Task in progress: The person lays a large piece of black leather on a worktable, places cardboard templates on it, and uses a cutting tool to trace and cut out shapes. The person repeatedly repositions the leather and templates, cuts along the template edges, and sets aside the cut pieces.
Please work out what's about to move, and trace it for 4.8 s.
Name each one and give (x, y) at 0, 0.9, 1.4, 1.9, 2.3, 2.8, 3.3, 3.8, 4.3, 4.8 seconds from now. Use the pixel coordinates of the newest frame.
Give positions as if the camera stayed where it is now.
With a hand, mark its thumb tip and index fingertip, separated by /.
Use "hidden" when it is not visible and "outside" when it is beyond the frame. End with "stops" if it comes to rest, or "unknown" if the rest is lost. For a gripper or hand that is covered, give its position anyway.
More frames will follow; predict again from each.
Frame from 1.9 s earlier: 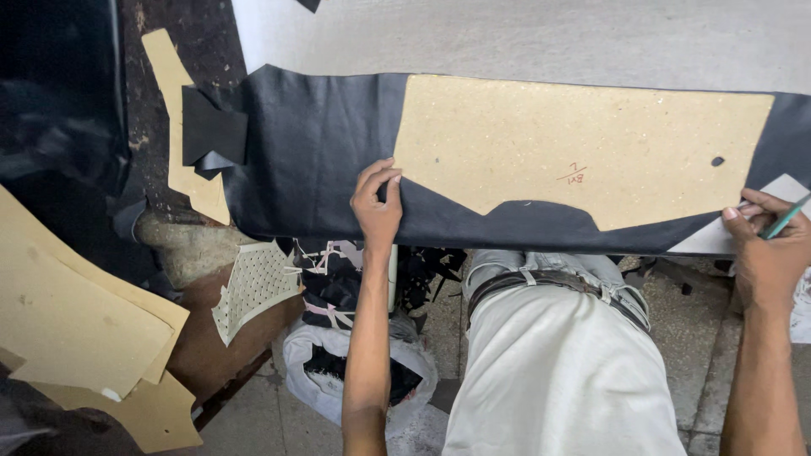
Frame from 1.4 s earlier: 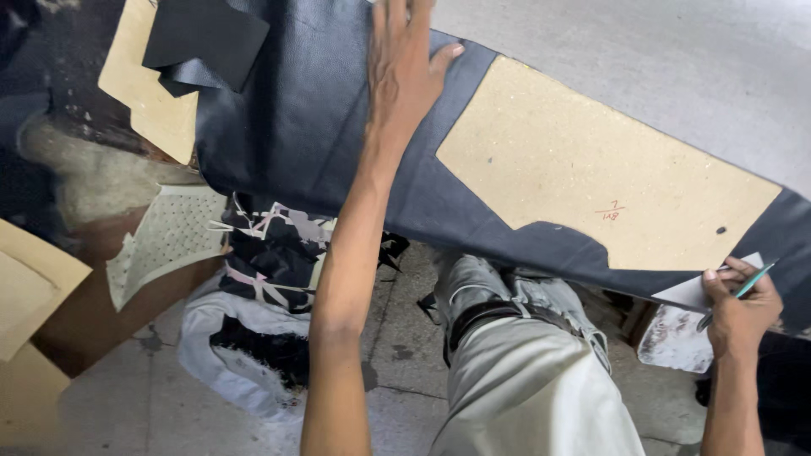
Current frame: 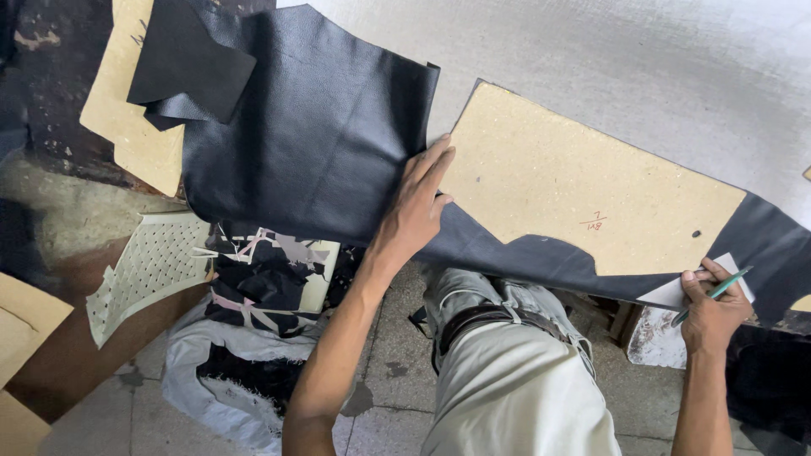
teal-handled cutting knife: (720, 290) (684, 295) (733, 220) (668, 260) (666, 299) (780, 224) (535, 249) (435, 190) (417, 183) (421, 202)
large notched cardboard template: (585, 184) (568, 193) (582, 206) stops
left hand: (450, 201)/(451, 149) (457, 201)/(463, 162) (659, 274)/(707, 213) (640, 277)/(688, 217) (652, 274)/(697, 207) (586, 219)/(602, 186) (399, 154)/(402, 135) (433, 142)/(472, 118) (440, 160)/(491, 123) (436, 161)/(506, 119)
right hand: (682, 268)/(699, 256) (671, 280)/(680, 262) (729, 233)/(744, 212) (641, 298)/(694, 264) (673, 349)/(673, 304) (770, 247)/(788, 234) (545, 262)/(536, 262) (433, 211)/(447, 180) (408, 221)/(440, 183) (421, 243)/(441, 200)

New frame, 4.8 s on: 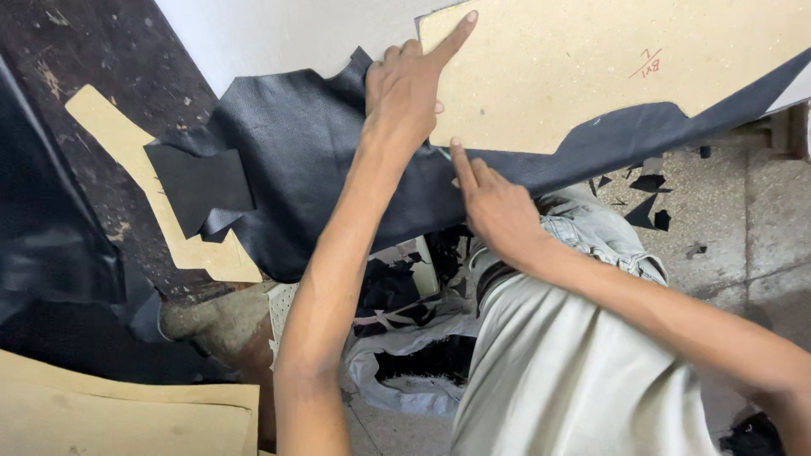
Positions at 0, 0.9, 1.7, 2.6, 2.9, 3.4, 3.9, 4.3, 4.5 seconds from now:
teal-handled cutting knife: (445, 155) (529, 168) (640, 148) (646, 69) (702, 58) (743, 84) (777, 118) (692, 110) (698, 121)
left hand: (437, 105)/(472, 16) (435, 92)/(464, 12) (522, 131)/(478, 64) (545, 125)/(494, 60) (552, 128)/(498, 61) (552, 137)/(494, 69) (544, 141)/(487, 79) (537, 145)/(479, 78) (532, 147)/(475, 78)
right hand: (469, 191)/(462, 139) (487, 178)/(459, 142) (594, 165)/(552, 136) (600, 139)/(567, 134) (639, 126)/(594, 108) (663, 124)/(625, 94) (698, 116)/(677, 90) (705, 121)/(697, 109) (708, 135)/(703, 119)

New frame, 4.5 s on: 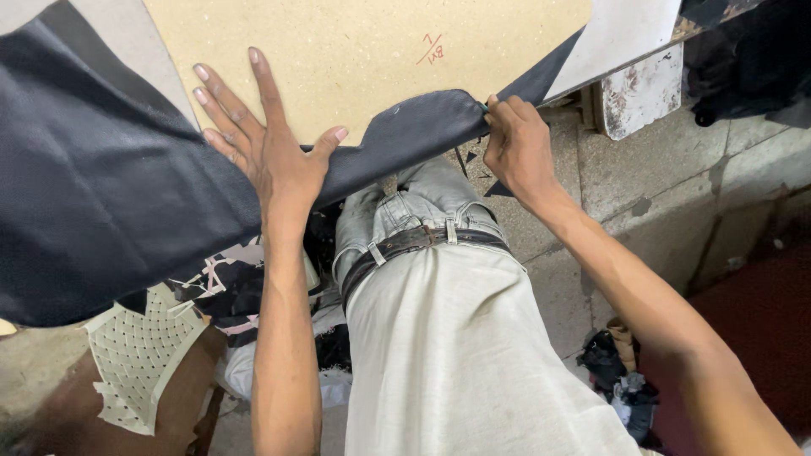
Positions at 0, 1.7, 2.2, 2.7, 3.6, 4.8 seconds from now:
teal-handled cutting knife: (488, 109) hidden outside outside outside (442, 7)
large notched cardboard template: (374, 44) (385, 15) outside outside outside hidden
large notched black leather panel: hidden hidden outside (402, 15) outside outside
left hand: (344, 136)/(253, 59) (146, 54)/(136, 43) outside (361, 133)/(234, 125) (279, 112)/(220, 76) outside

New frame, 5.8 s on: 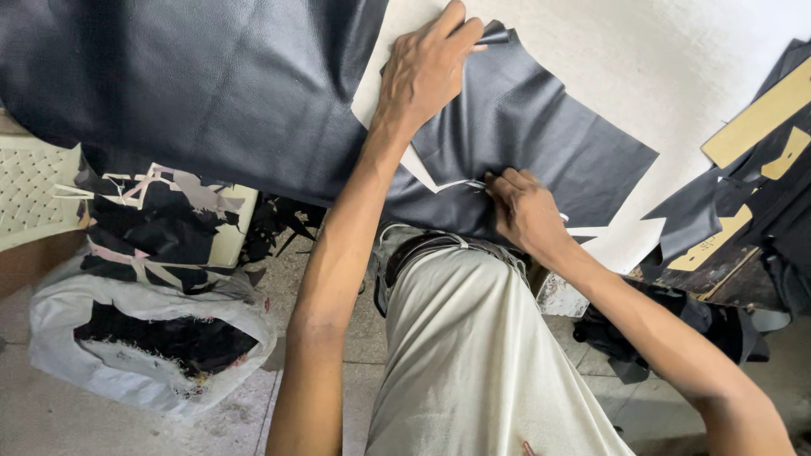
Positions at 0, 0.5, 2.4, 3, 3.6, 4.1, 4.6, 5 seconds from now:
teal-handled cutting knife: (558, 215) (538, 224) (685, 169) (762, 282) (633, 197) (540, 175) (590, 185) (578, 153)
large black leather sheet: (196, 82) (196, 82) outside outside (239, 7) (209, 33) stops
large notched black leather panel: (532, 133) (535, 140) (620, 143) outside hidden hidden hidden hidden
small black leather piece: (688, 215) (688, 215) (688, 215) (688, 215) (685, 224) (629, 174) (564, 155) (550, 141)
left hand: (476, 43)/(472, 35) (466, 41)/(462, 36) (341, 39)/(330, 21) unknown
right hand: (499, 202)/(488, 181) (492, 212)/(479, 185) (691, 148)/(676, 157) (756, 268)/(751, 265) (627, 204)/(658, 202) (527, 181)/(537, 155) (565, 180)/(575, 191) (574, 147)/(572, 163)

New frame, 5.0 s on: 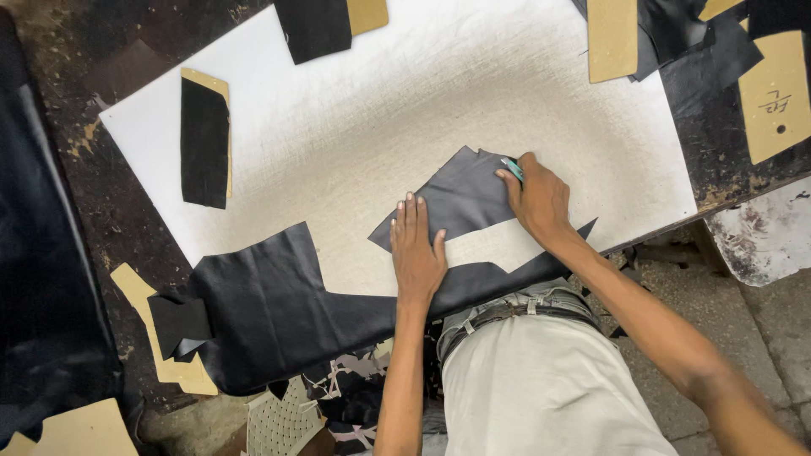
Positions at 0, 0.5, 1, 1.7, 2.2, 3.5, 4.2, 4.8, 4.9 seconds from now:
teal-handled cutting knife: (512, 168) (567, 160) (810, 139) outside (550, 189) (465, 209) (607, 180) (551, 174) (541, 173)
small labeled cardboard template with hole: (776, 98) (776, 98) (767, 102) outside (471, 207) (451, 212) (464, 213) stops
left hand: (432, 230)/(412, 201) (489, 221)/(456, 191) (779, 343)/outside outside (421, 265)/(394, 228) (484, 267)/(455, 225) (496, 261)/(481, 213) (494, 240)/(504, 195) (491, 241)/(504, 197)
right hand: (502, 170)/(520, 176) (567, 162)/(565, 161) (737, 155)/outside outside (523, 187)/(529, 175) (476, 219)/(465, 199) (548, 183)/(540, 171) (529, 222)/(528, 198) (551, 250)/(549, 230)

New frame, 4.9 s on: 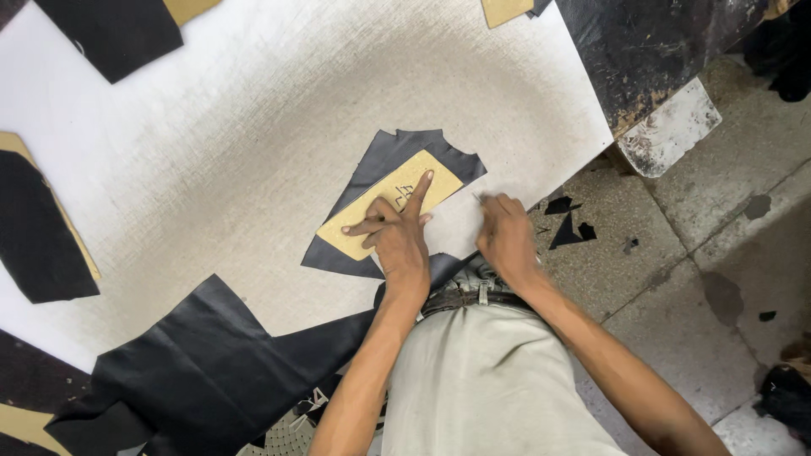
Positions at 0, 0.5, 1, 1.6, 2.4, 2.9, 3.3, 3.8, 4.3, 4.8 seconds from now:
teal-handled cutting knife: (457, 134) (412, 139) (535, 147) (376, 265) (398, 326) (439, 236) (499, 176) (510, 155) (505, 149) (437, 236)
small black leather piece: (380, 184) (380, 184) hidden hidden hidden hidden hidden (404, 174) (75, 152) (75, 152)
small labeled cardboard template with hole: (390, 204) (390, 204) (390, 204) (390, 204) (390, 204) (390, 204) (390, 204) (401, 204) (122, 162) (122, 162)
narrow black leather trimming: hidden (374, 156) (502, 138) hidden hidden hidden hidden hidden hidden hidden
triangular black leather scrap: hidden hidden (335, 270) (335, 270) (335, 270) (335, 270) (335, 270) (335, 270) (335, 270) (335, 421)
left hand: (426, 216)/(425, 170) (418, 217)/(417, 170) (402, 217)/(410, 172) (356, 202)/(414, 160) (361, 200)/(418, 165) (365, 195)/(419, 158) (382, 190)/(413, 161) (392, 231)/(381, 201) (226, 218)/(191, 204) (335, 379)/(341, 345)
right hand: (487, 211)/(480, 191) (414, 144)/(420, 130) (547, 165)/(532, 141) (381, 282)/(370, 261) (367, 270)/(352, 247) (404, 265)/(368, 249) (458, 208)/(424, 210) (514, 158)/(502, 147) (505, 153)/(502, 145) (440, 264)/(438, 227)

